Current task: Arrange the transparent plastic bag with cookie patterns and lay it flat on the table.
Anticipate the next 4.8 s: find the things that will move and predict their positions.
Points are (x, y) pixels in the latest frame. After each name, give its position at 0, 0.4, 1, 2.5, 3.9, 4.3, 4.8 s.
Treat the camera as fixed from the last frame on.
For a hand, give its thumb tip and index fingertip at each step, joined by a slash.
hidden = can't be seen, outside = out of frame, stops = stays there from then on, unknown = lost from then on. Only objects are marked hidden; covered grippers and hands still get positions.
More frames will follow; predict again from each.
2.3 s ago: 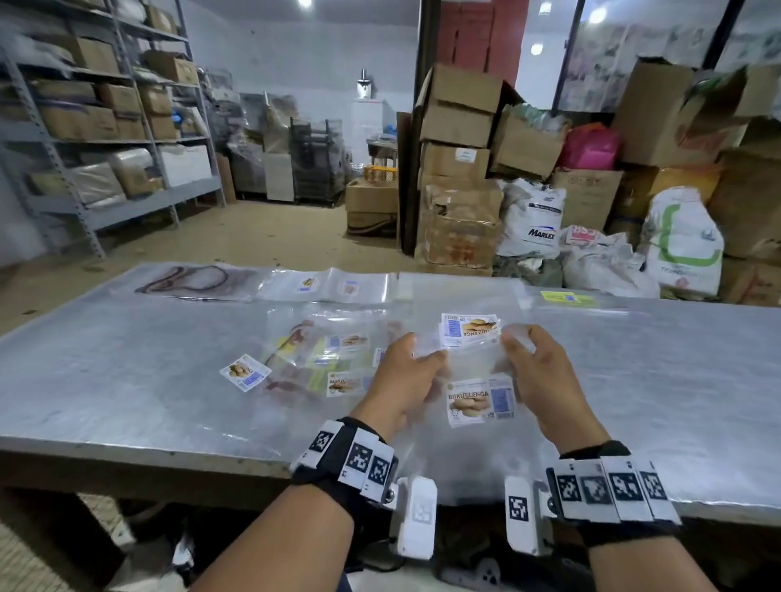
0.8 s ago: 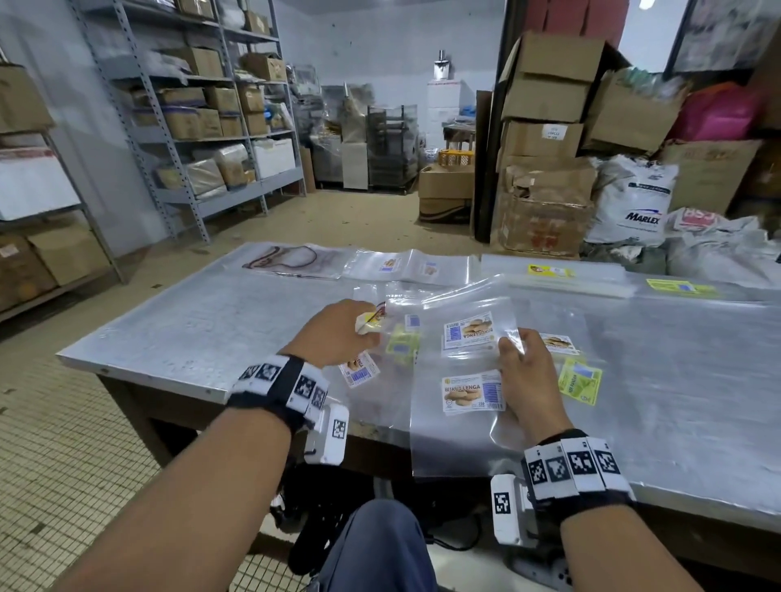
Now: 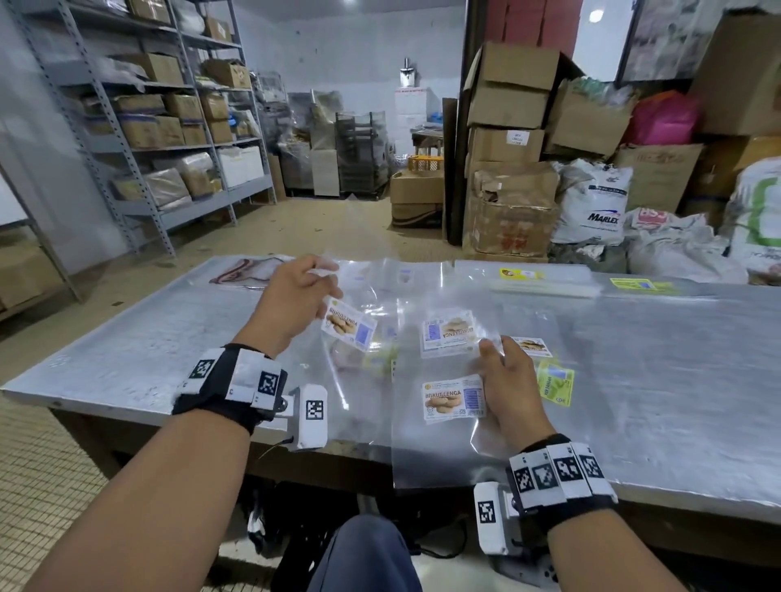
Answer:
stack of clear cookie-label bags: (451, 383) (460, 368) (506, 380) (563, 419) (556, 422) (567, 413) (573, 400)
clear bag with cookie label: (349, 325) (425, 360) (498, 390) (579, 433) (564, 420) hidden hidden
clear bag with cookie label: hidden hidden hidden (476, 350) (492, 287) (551, 320) (572, 333)
left hand: (330, 282)/(337, 272) (392, 324)/(396, 314) (468, 353)/(457, 337) (467, 358)/(431, 335) (469, 298)/(458, 269) (519, 321)/(477, 279) (553, 348)/(534, 338)
right hand: (487, 341)/(474, 347) (503, 319)/(489, 324) (586, 323)/(536, 338) (611, 364)/(606, 360) (601, 350)/(590, 352) (627, 338)/(616, 336) (636, 327)/(613, 314)

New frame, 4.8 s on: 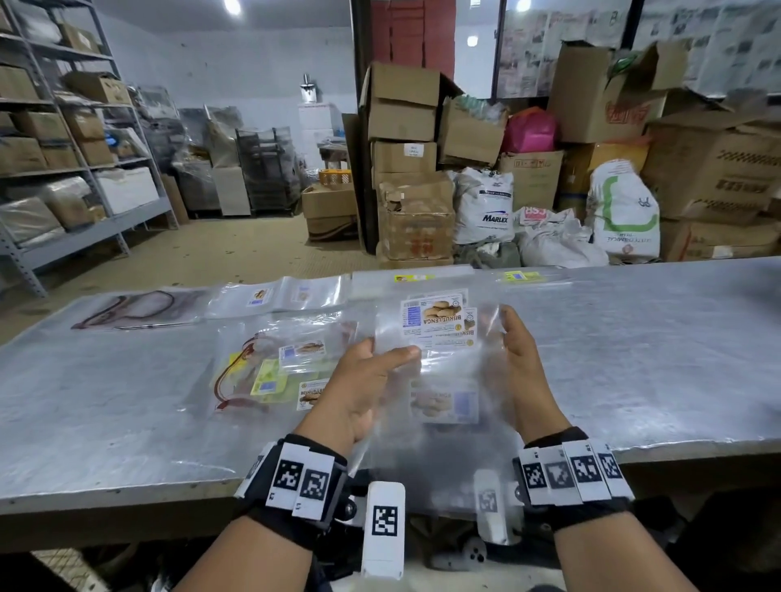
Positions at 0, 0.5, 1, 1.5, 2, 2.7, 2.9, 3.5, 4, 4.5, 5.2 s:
stack of clear cookie-label bags: (442, 393) (464, 386) (442, 380) (423, 393) (421, 406) (420, 403) (419, 402) (419, 403) (421, 401) (424, 396) (429, 393)
clear bag with cookie label: (434, 332) (459, 333) (434, 328) hidden hidden hidden hidden hidden hidden hidden hidden
clear bag with cookie label: (315, 393) (315, 393) (315, 393) (315, 393) (326, 398) (318, 395) (303, 396) (306, 357) (399, 323) (424, 395) (427, 392)
left hand: (418, 348)/(404, 342) (440, 343)/(423, 316) (414, 345)/(401, 317) (318, 352)/(315, 344) (311, 410)/(303, 376) (309, 386)/(314, 384) (293, 388)/(288, 361) (284, 338)/(293, 318) (381, 318)/(372, 269) (395, 386)/(371, 337) (399, 385)/(390, 355)
right hand: (483, 319)/(467, 310) (502, 323)/(496, 321) (477, 327)/(473, 329) (453, 340)/(448, 341) (454, 352)/(451, 351) (454, 353)/(449, 354) (454, 352)/(450, 354) (454, 353)/(450, 351) (452, 355)/(451, 350) (457, 348)/(455, 361) (467, 341)/(457, 353)

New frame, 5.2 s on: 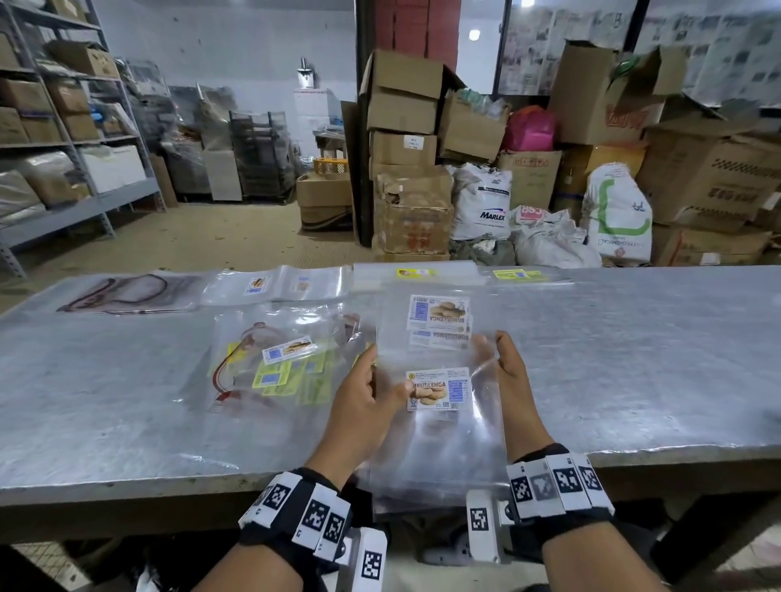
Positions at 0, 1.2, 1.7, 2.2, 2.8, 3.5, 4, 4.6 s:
stack of clear cookie-label bags: (439, 391) (420, 402) (420, 406) (421, 407) (422, 406) (467, 399) (460, 404) (468, 389)
clear bag with cookie label: (288, 350) (288, 350) (324, 353) (323, 353) (311, 324) (382, 348) (391, 309) (476, 329)
left hand: (408, 381)/(401, 350) (351, 404)/(322, 373) (295, 373)/(278, 363) (289, 379)/(280, 365) (292, 311)/(283, 303) (336, 352)/(327, 310) (366, 269)/(364, 241) (418, 340)/(416, 343)
right hand: (480, 338)/(468, 350) (452, 349)/(448, 340) (453, 350)/(450, 339) (453, 350)/(453, 339) (456, 348)/(453, 340) (507, 346)/(503, 339) (497, 350)/(494, 345) (514, 335)/(510, 330)

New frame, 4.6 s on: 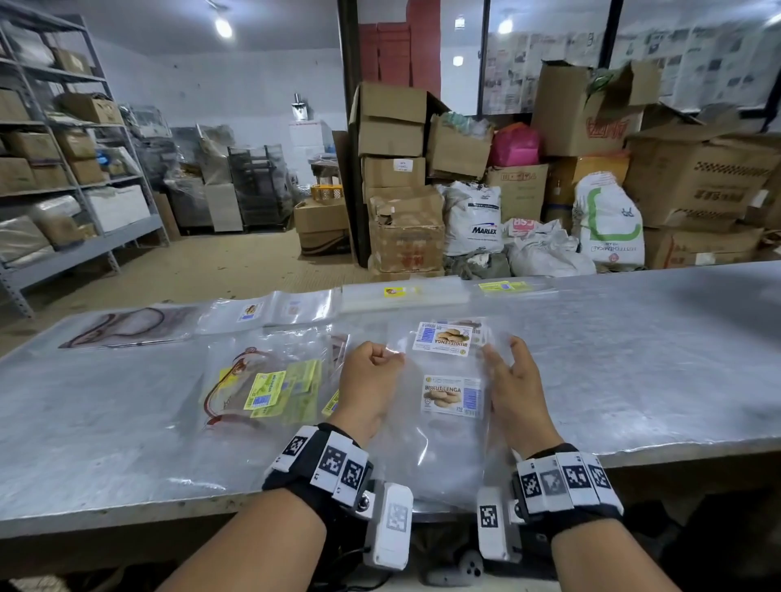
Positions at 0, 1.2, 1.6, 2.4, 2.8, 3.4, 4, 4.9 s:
stack of clear cookie-label bags: (447, 400) (512, 295) (489, 358) (356, 341) (321, 359) (320, 359) (59, 374) (8, 429)
left hand: (397, 355)/(396, 358) (416, 260)/(407, 240) (437, 337)/(449, 286) (286, 331)/(268, 328) (248, 364)/(214, 357) (249, 356)/(242, 349) outside outside
right hand: (486, 345)/(484, 340) (515, 246)/(521, 221) (466, 319)/(445, 302) (435, 311)/(430, 305) (394, 323)/(398, 310) (391, 334)/(388, 326) (162, 333)/(155, 323) (105, 375)/(103, 364)

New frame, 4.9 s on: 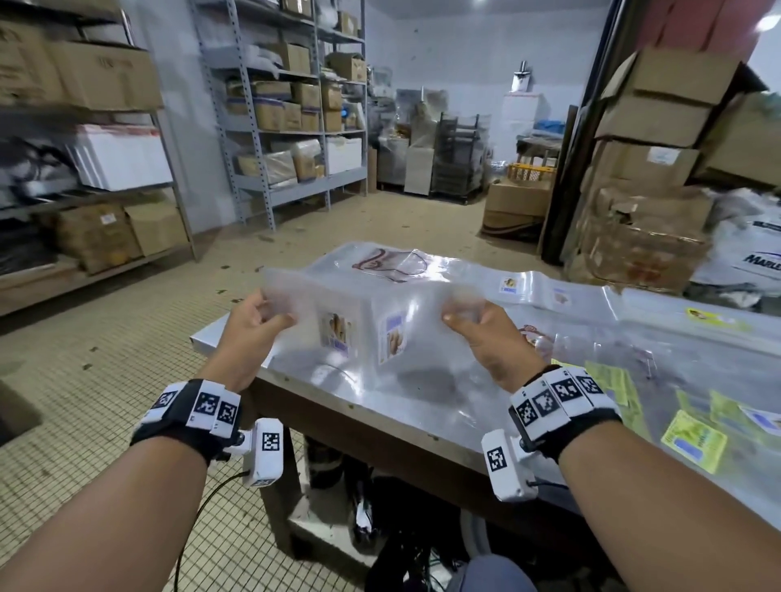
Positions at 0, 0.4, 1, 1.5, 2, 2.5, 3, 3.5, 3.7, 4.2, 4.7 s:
stack of clear cookie-label bags: (370, 332) (376, 333) (455, 309) (599, 339) (630, 380) (659, 397) (658, 398) (649, 378) (653, 375) (699, 373) (713, 379)
clear bag with cookie label: (763, 420) (763, 420) (763, 420) (763, 420) (748, 421) (740, 417) outside (731, 246) (735, 221) (678, 290) (676, 292)
left hand: (297, 319)/(291, 294) (315, 282)/(296, 230) (465, 274)/(470, 269) (595, 294)/(600, 286) (650, 329)/(587, 310) (630, 355)/(633, 336) (623, 345)/(623, 326) (617, 327)/(617, 309) (625, 321)/(625, 306) (669, 313)/(655, 293) (682, 320)/(665, 301)
right hand: (445, 314)/(443, 302) (451, 315)/(444, 306) (552, 259)/(552, 247) (755, 379)/outside (778, 450)/outside outside outside outside outside (771, 282)/outside (765, 285)/outside

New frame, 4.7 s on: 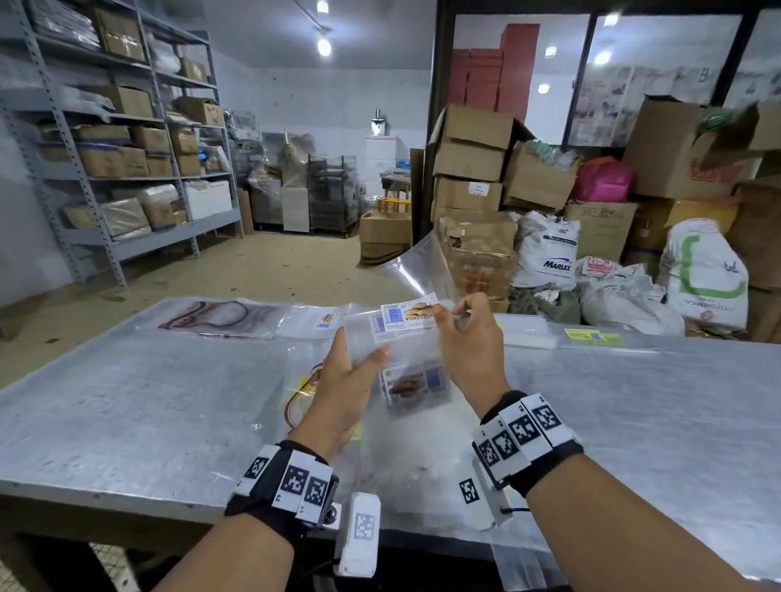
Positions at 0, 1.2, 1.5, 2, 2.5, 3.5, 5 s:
stack of clear cookie-label bags: (415, 386) (410, 356) (330, 349) (145, 355) (128, 387) (130, 382) (349, 297)
left hand: (386, 342)/(379, 327) (348, 323)/(365, 259) (288, 326)/(286, 319) (63, 343)/(52, 353) (23, 393)/(20, 393) (11, 394)/(8, 369) (285, 277)/(287, 266)
right hand: (439, 304)/(456, 315) (388, 325)/(383, 319) (329, 330)/(324, 321) (135, 336)/(141, 331) (206, 357)/(206, 338) (218, 350)/(226, 342) (407, 289)/(419, 267)

